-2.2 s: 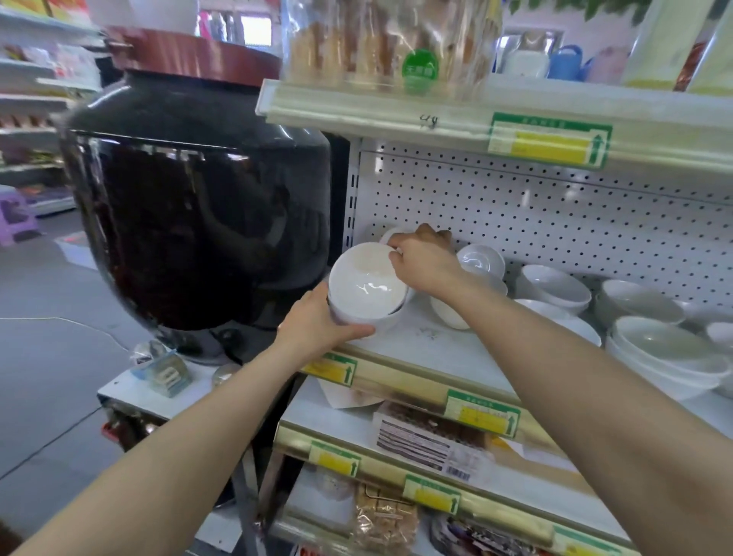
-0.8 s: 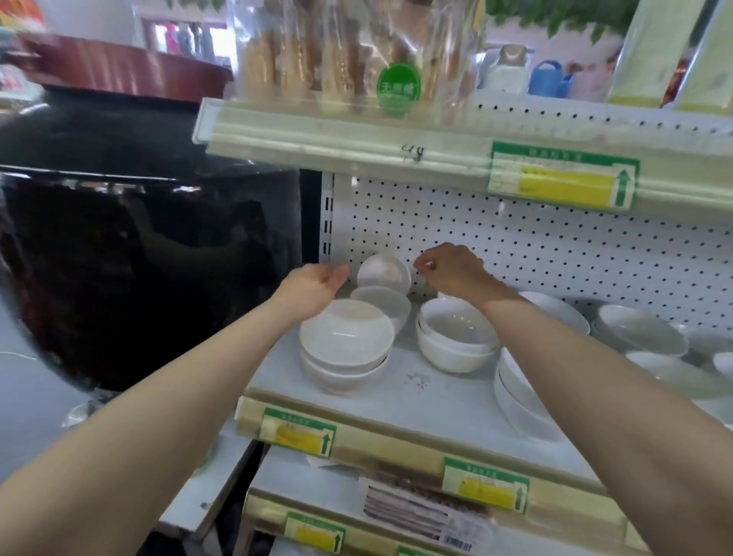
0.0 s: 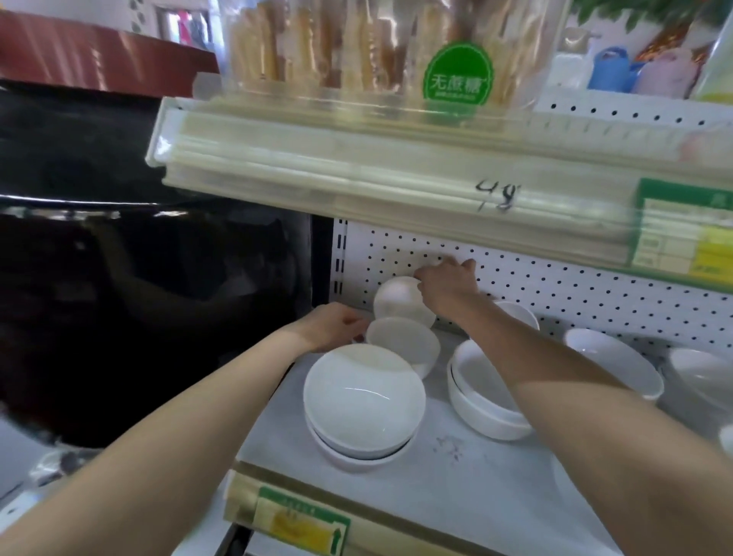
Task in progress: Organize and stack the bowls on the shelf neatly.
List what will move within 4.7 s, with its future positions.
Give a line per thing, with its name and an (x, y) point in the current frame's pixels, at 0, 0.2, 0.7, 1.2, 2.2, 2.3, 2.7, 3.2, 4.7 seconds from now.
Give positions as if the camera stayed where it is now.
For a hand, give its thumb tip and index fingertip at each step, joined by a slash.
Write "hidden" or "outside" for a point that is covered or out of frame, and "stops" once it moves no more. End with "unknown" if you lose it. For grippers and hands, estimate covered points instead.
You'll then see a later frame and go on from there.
small white cup: (402, 300) (394, 295) (375, 305) stops
small white cup: (404, 343) (404, 343) (404, 343) (404, 343) (404, 343) (402, 342) (405, 331) (389, 270) (381, 295)
left hand: (367, 323)/(365, 342) (355, 327)/(355, 339) (362, 338)/(363, 343) (365, 322)/(370, 318) (370, 346)/(369, 352) (374, 343)/(363, 349) (369, 347)/(373, 349) (370, 294)/(369, 286) (369, 292)/(368, 271)
right hand: (432, 283)/(420, 282) (434, 287)/(424, 286) (413, 301)/(412, 305) (432, 275)/(423, 268) (411, 344)/(437, 350) (424, 333)/(441, 345) (432, 313)/(447, 320) (430, 256)/(427, 269) (474, 268)/(460, 281)

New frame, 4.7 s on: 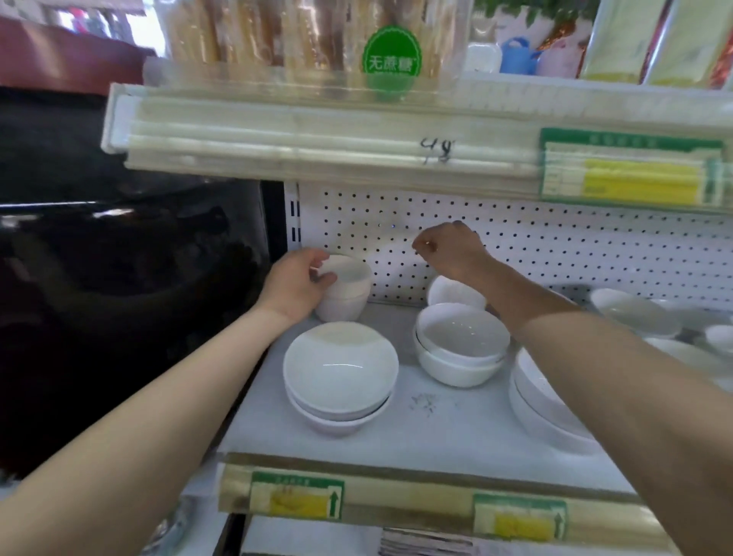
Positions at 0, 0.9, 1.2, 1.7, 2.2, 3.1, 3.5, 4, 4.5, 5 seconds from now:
pair of white bowls: (460, 344) (496, 352) (495, 350) (501, 293) (408, 290) (356, 354) (353, 354) (347, 349) stops
left hand: (331, 275)/(327, 256) (455, 379)/(423, 348) (455, 380)/(424, 342) (457, 324)/(414, 282) (367, 322)/(344, 286) (323, 389)/(305, 352) (345, 407)/(295, 348) (335, 384)/(296, 338) (364, 290)/(350, 261) (503, 297)/(492, 271)
right hand: (424, 241)/(413, 255) (487, 310)/(505, 322) (485, 310)/(497, 321) (504, 262)/(513, 268) (426, 250)/(440, 251) (396, 303)/(399, 306) (390, 303)/(392, 309) (384, 287)/(394, 305) (466, 253)/(447, 260) (585, 261)/(561, 268)

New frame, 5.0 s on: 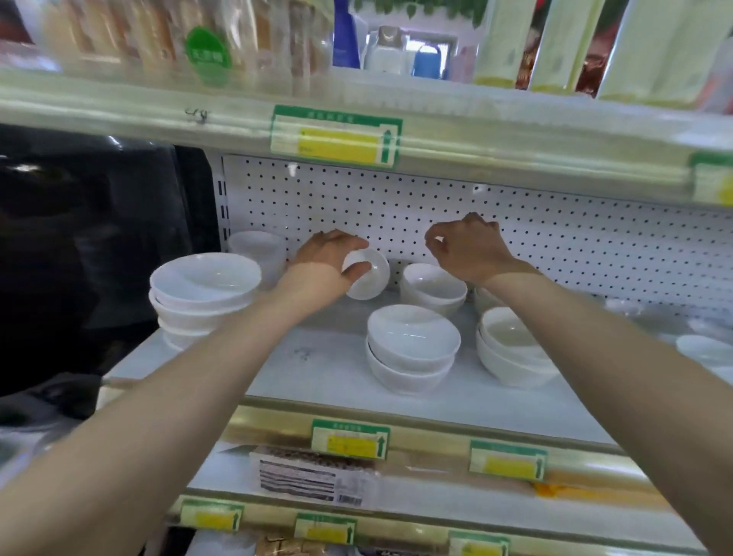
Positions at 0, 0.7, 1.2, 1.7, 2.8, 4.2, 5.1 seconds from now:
pair of white bowls: (433, 289) (433, 289) (435, 289) (437, 265) (420, 311) stops
left hand: (364, 262)/(363, 241) (410, 291)/(400, 296) (416, 310)/(397, 307) (407, 287)/(408, 272) (387, 333)/(385, 316) (338, 276)/(327, 272) (331, 295)/(336, 283)
right hand: (440, 236)/(428, 243) (454, 266)/(458, 279) (465, 281)/(453, 282) (473, 255)/(469, 263) (472, 289)/(468, 306) (401, 238)/(390, 239) (380, 250)/(371, 253)

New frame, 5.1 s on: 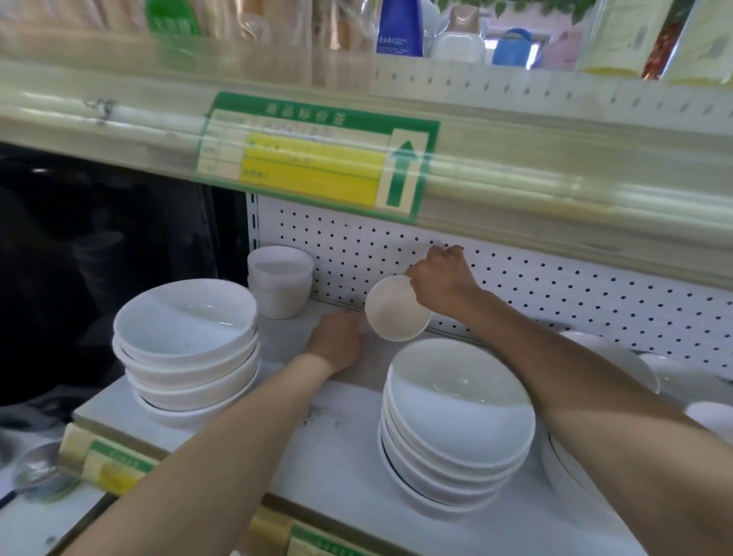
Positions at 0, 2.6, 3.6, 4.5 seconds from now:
small white cup: (397, 307) (285, 252) (274, 246) (274, 246)
left hand: (357, 333)/(365, 317) (256, 265)/(263, 260) (337, 267)/(356, 238) (641, 371)/(633, 328)
right hand: (424, 285)/(413, 287) (326, 244)/(322, 249) (404, 276)/(414, 254) (716, 351)/(686, 330)

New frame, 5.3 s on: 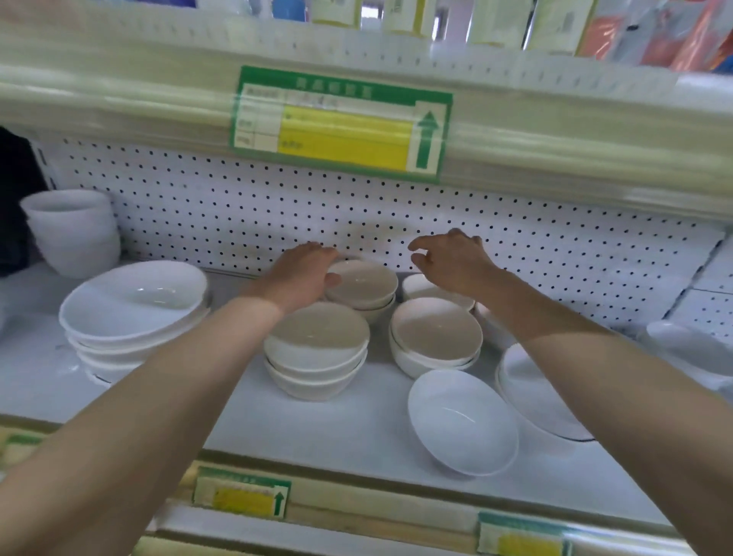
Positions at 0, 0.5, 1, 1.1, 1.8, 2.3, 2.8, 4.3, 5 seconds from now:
pair of cream bowls: (361, 289) (361, 289) (359, 289) (360, 288) (354, 255) (339, 251) (325, 310) (350, 329) (350, 329)
left hand: (337, 275)/(334, 263) (335, 272)/(332, 267) (315, 288)/(321, 293) (316, 295)/(323, 295) (328, 286)/(316, 278) (308, 283)/(294, 246) (305, 353)/(279, 305) (363, 311)/(356, 269) (515, 359)/(489, 333)
right hand: (420, 249)/(411, 244) (375, 277)/(399, 281) (375, 316)/(364, 278) (373, 317)/(367, 285) (389, 276)/(374, 250) (369, 273)/(360, 248) (365, 329)/(352, 295) (458, 271)/(440, 249) (565, 331)/(536, 319)

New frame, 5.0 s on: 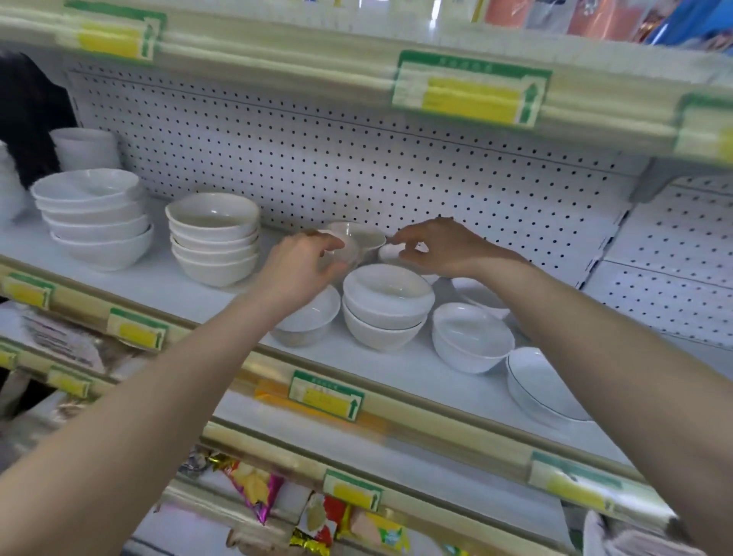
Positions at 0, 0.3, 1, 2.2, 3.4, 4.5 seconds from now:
pair of white bowls: (387, 305) (387, 305) (384, 306) (342, 218) (325, 233) (319, 235)
white bowl: (310, 316) (310, 316) (310, 316) (310, 316) (310, 316) (295, 313)
left hand: (348, 262)/(340, 245) (360, 284)/(351, 274) (371, 346)/(353, 289) (333, 248)/(306, 227) (314, 264)/(290, 249) (255, 322)/(266, 307)
right hand: (402, 251)/(392, 245) (417, 268)/(407, 270) (426, 282)/(436, 296) (390, 195)/(385, 208) (363, 210)/(370, 223) (337, 294)/(343, 314)

